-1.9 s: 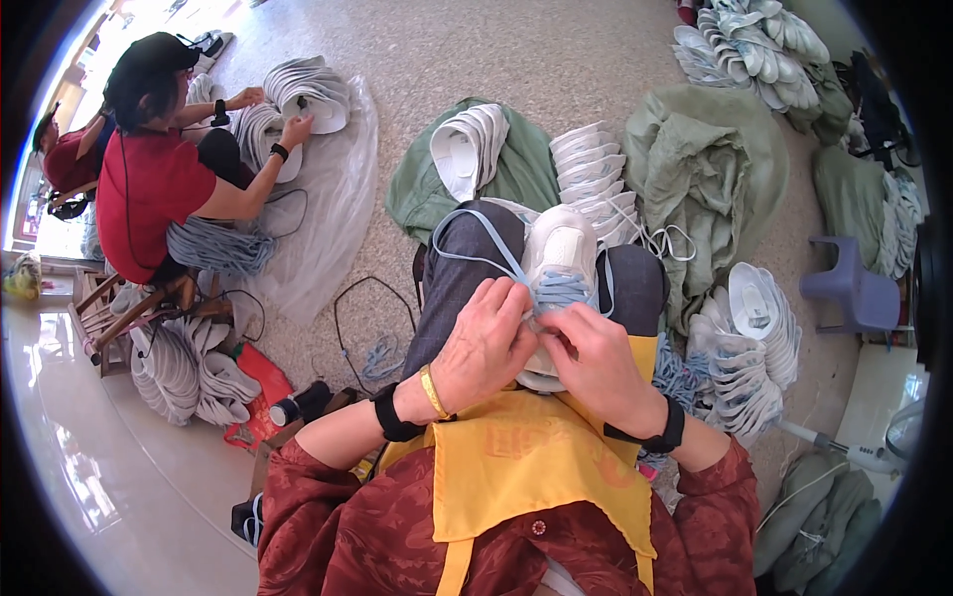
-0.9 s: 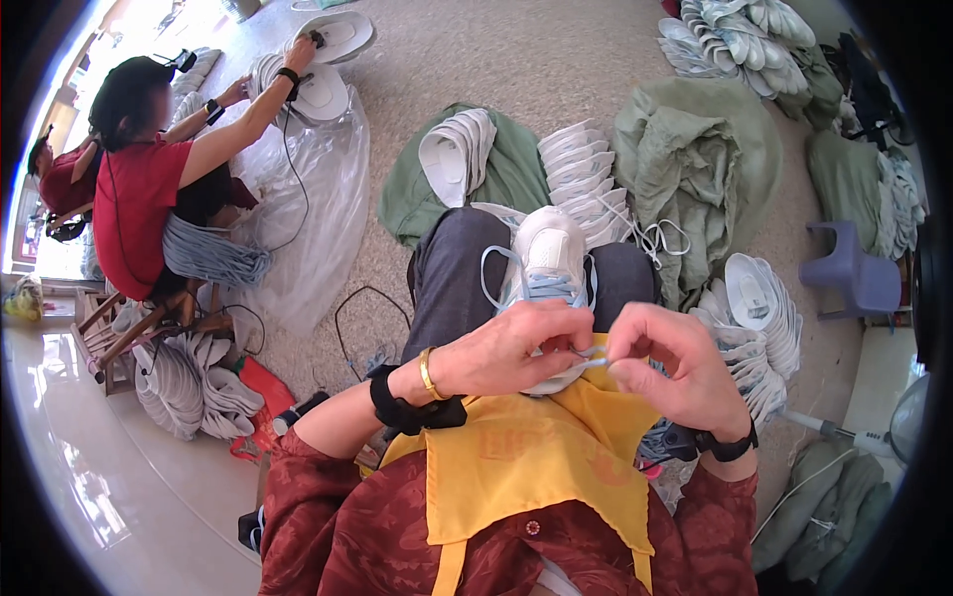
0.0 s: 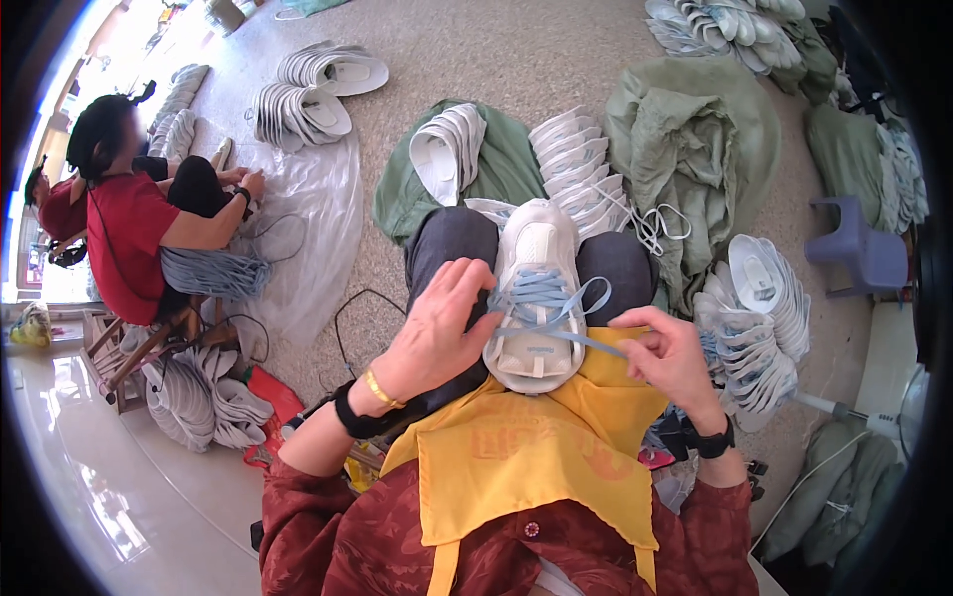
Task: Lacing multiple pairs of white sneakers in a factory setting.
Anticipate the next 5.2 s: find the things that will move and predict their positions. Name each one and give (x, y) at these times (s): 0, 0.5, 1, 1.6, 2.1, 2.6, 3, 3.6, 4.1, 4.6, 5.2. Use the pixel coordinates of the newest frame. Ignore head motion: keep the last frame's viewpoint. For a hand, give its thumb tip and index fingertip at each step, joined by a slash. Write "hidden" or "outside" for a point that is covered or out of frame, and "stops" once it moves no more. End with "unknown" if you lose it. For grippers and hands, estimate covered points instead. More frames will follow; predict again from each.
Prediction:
left hand: (492, 313)/(491, 288) (498, 315)/(491, 309) (513, 338)/(502, 318) (508, 350)/(494, 339) (406, 376)/(389, 368) (370, 373)/(352, 361) (367, 409)/(351, 404) (368, 365)/(359, 367) (362, 343)/(351, 339) (357, 351)/(349, 350) (338, 342)/(327, 338)
right hand: (623, 345)/(620, 327) (595, 346)/(598, 348) (643, 369)/(646, 374) (591, 326)/(593, 311) (588, 335)/(585, 317) (587, 353)/(591, 342) (599, 358)/(608, 355) (614, 359)/(615, 345) (657, 337)/(654, 327) (674, 327)/(667, 319) (710, 328)/(705, 318)

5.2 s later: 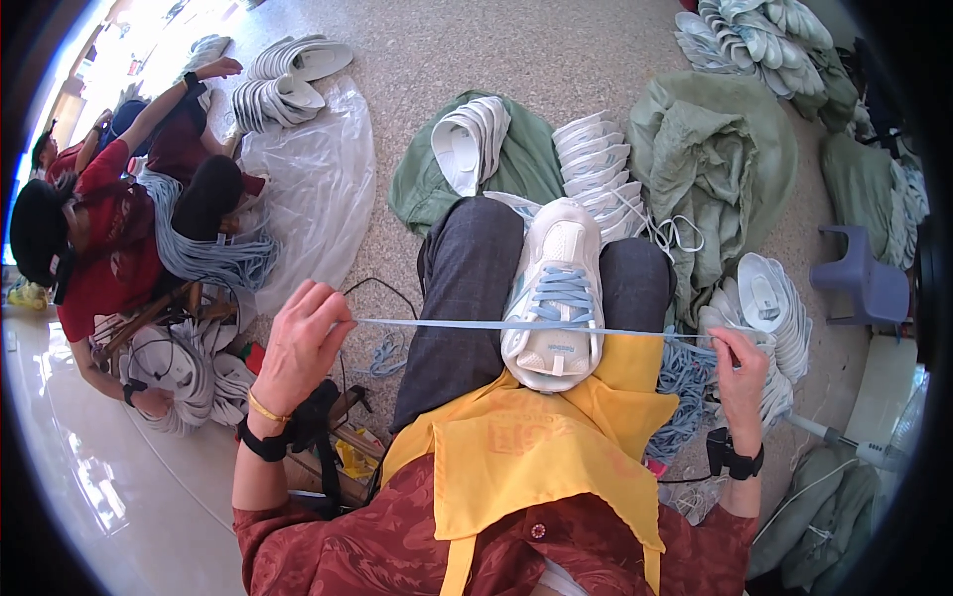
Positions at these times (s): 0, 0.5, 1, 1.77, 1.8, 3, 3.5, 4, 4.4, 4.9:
left hand: (351, 325)/(341, 320) (293, 305)/(286, 299) (277, 298)/(268, 293) (329, 202)/(324, 205) (346, 229)/(342, 232) (500, 318)/(485, 312) (513, 315)/(497, 312) (521, 313)/(507, 308) (526, 312)/(510, 306) (528, 338)/(512, 315)
right hand: (720, 340)/(715, 330) (743, 346)/(737, 337) (743, 344)/(738, 337) (762, 266)/(747, 261) (742, 277)/(728, 273) (598, 329)/(605, 320) (609, 339)/(622, 334) (600, 341)/(608, 324) (603, 348)/(598, 328) (571, 350)/(578, 342)

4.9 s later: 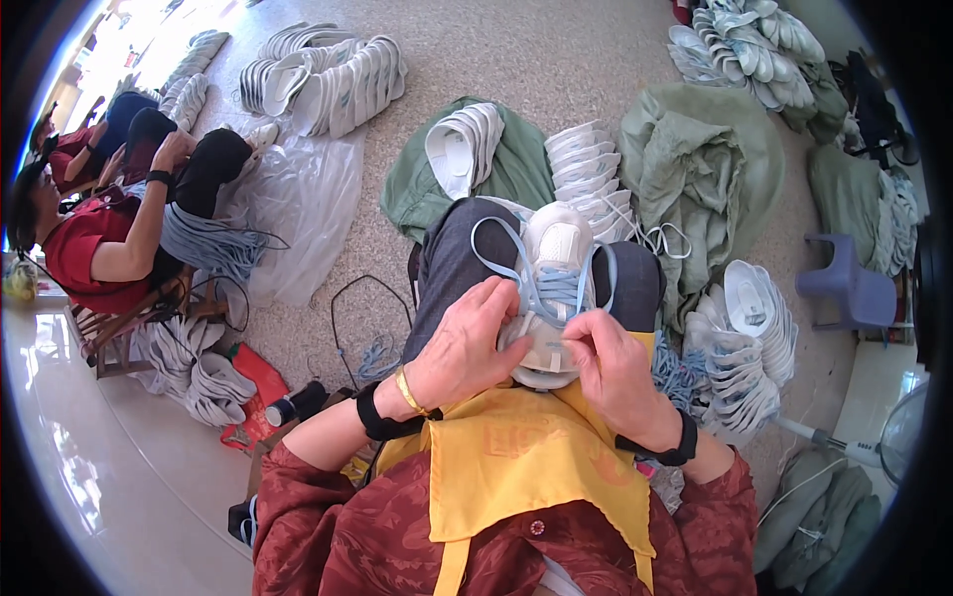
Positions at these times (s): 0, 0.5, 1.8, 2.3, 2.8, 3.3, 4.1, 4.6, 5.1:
left hand: (525, 336)/(510, 314) (515, 329)/(509, 314) (555, 352)/(556, 347) (449, 354)/(443, 343) (519, 310)/(511, 304) (522, 318)/(503, 324) (509, 331)/(507, 323) (512, 329)/(510, 307) (493, 350)/(490, 337)
right hand: (568, 348)/(575, 340) (531, 326)/(537, 323) (645, 370)/(649, 365) (662, 382)/(663, 368) (590, 345)/(598, 337) (602, 314)/(604, 315) (599, 349)/(603, 332) (618, 349)/(623, 336) (618, 352)/(622, 345)

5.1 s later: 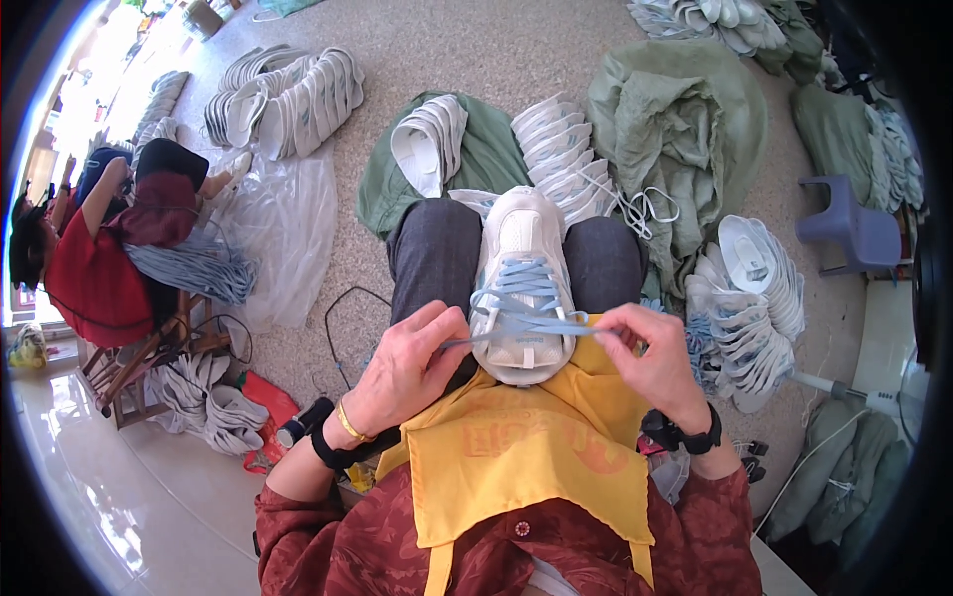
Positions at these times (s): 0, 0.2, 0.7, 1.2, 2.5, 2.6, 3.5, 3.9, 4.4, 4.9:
left hand: (466, 352)/(459, 339) (461, 343)/(456, 335) (424, 321)/(415, 320) (354, 334)/(345, 331) (457, 340)/(445, 336) (457, 339)/(445, 335) (469, 320)/(457, 317) (481, 319)/(467, 317) (479, 322)/(472, 320) (482, 321)/(477, 318)
right hand: (600, 336)/(604, 329) (599, 348)/(601, 339) (621, 317)/(616, 310) (672, 328)/(666, 323) (582, 313)/(579, 306) (582, 312)/(579, 305) (581, 323)/(585, 313) (594, 323)/(595, 318) (592, 330)/(607, 322) (579, 337)/(579, 320)

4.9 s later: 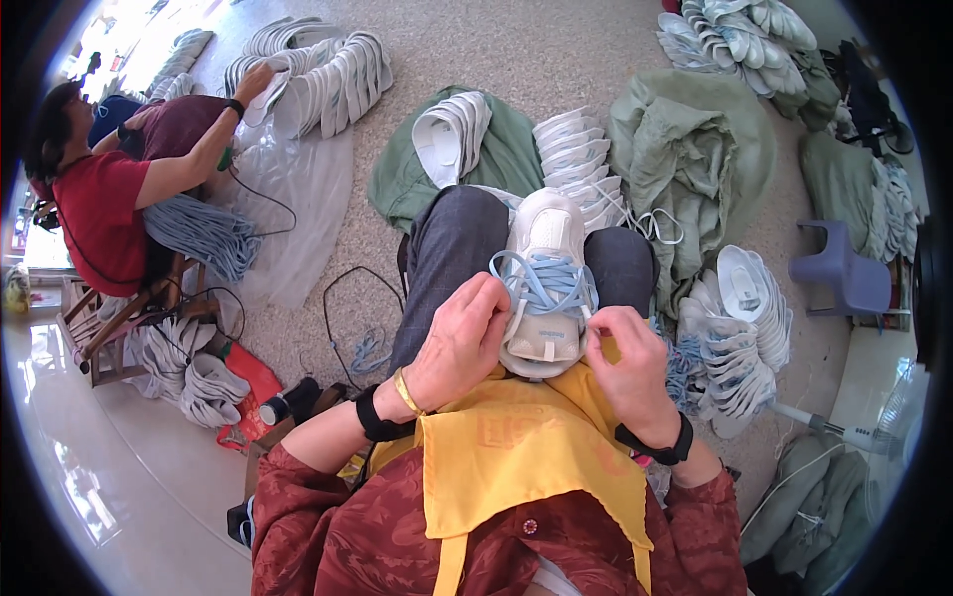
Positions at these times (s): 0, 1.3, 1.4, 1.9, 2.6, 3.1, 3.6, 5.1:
white sneaker upper: (545, 285) (544, 279) (544, 282) (544, 284) (542, 284) (531, 283) (472, 267) (477, 212)
light blue shoelace: (546, 282) (545, 277) (545, 281) (544, 291) (545, 290) (523, 276) (430, 239) (454, 160)
white sneaker upper with blue lace: hidden hidden hidden hidden hidden hidden (547, 271) (541, 235)
left hand: (501, 312)/(499, 308) (504, 324)/(497, 314) (504, 325)/(498, 314) (503, 325)/(500, 309) (509, 332)/(491, 312) (522, 381)/(521, 358) (458, 357)/(437, 332) (487, 291)/(465, 250)
right hand: (591, 338)/(594, 321) (528, 328)/(538, 324) (544, 342)/(554, 338) (576, 374)/(589, 372) (578, 332)/(593, 330) (566, 307)/(581, 306) (547, 362)/(545, 346) (554, 263)/(536, 235)

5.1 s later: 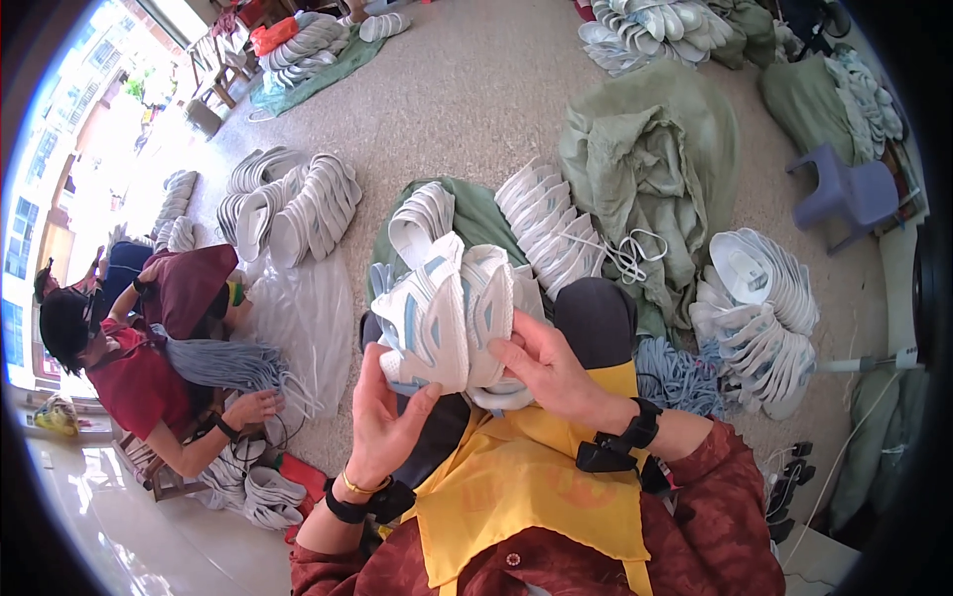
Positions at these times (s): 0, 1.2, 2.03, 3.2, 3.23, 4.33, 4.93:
white sneaker upper: (424, 316) (466, 223) (479, 258) stops
white sneaker upper with blue lace: (490, 316) (473, 234) (480, 268) stops
stack of unlaced white sneaker uppers: (514, 380) (514, 380) (514, 380) (507, 340) (507, 339) (498, 348) (488, 355)
left hand: (437, 385)/(412, 356) (415, 336)/(395, 320) (423, 330)/(401, 314) (488, 341)/(468, 332) (488, 341)/(468, 332) (484, 386)/(478, 356) (478, 391)/(473, 364)
right hand: (492, 344)/(475, 323) (492, 254)/(490, 239) (515, 275)/(498, 251) (520, 367)/(531, 317) (520, 368)/(531, 317) (590, 382)/(587, 367) (624, 353)/(624, 348)

